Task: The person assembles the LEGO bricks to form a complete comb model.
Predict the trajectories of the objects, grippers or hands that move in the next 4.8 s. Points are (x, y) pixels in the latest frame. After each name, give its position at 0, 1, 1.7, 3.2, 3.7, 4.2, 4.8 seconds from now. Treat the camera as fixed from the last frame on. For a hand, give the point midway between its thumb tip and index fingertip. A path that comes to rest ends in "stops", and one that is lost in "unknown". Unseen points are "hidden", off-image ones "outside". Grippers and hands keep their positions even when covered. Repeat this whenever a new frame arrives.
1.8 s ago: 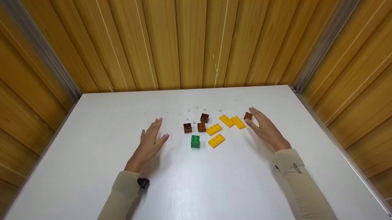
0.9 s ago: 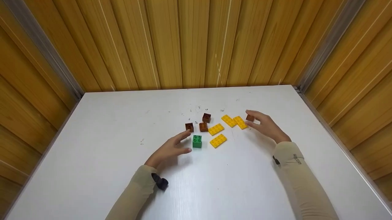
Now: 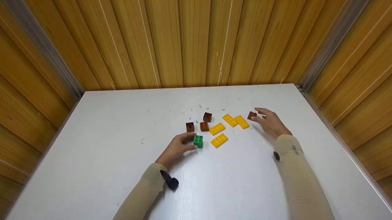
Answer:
green square brick: (198, 141) (198, 146) (198, 150) stops
brown square brick: (252, 116) (252, 116) (252, 115) (217, 124) (208, 133) (202, 139) (199, 143)
left hand: (200, 142) (200, 148) (200, 151) stops
right hand: (256, 115) (255, 119) (255, 117) (221, 127) (212, 136) (206, 142) (203, 146)

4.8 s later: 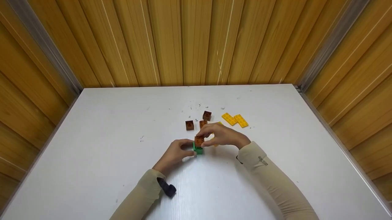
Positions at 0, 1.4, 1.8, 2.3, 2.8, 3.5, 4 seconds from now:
right hand: (202, 144) (202, 147) (202, 147) (202, 147) (202, 146) (207, 143) (214, 140)

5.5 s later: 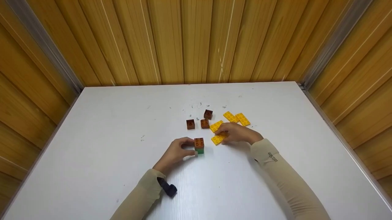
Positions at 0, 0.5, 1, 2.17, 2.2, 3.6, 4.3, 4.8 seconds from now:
yellow flat plate: (219, 138) (220, 138) (221, 139) (218, 135) (217, 135) (205, 138) (204, 140) (203, 141)
right hand: (221, 141) (222, 142) (222, 143) (219, 139) (219, 139) (207, 142) (205, 144) (205, 145)

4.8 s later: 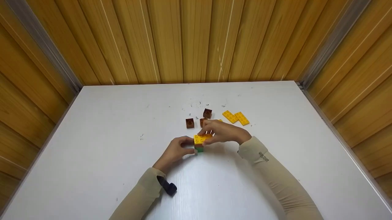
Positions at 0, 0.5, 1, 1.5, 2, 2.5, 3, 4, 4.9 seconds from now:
right hand: (204, 144) (204, 144) (204, 143) (204, 143) (204, 142) (206, 135) (208, 127) stops

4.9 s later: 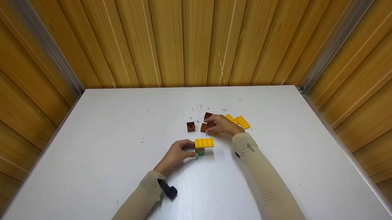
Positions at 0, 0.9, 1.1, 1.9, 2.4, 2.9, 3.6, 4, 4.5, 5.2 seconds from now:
brown square brick: (205, 128) (206, 128) (207, 128) (207, 128) (205, 129) (202, 132) (201, 137) stops
right hand: (208, 128) (209, 129) (210, 129) (209, 129) (208, 131) (206, 135) (204, 140) stops

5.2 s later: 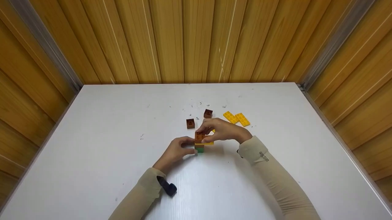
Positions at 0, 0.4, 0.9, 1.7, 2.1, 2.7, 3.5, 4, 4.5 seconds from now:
right hand: (203, 140) (203, 141) (203, 140) (203, 140) (204, 139) (211, 132) (217, 129) stops

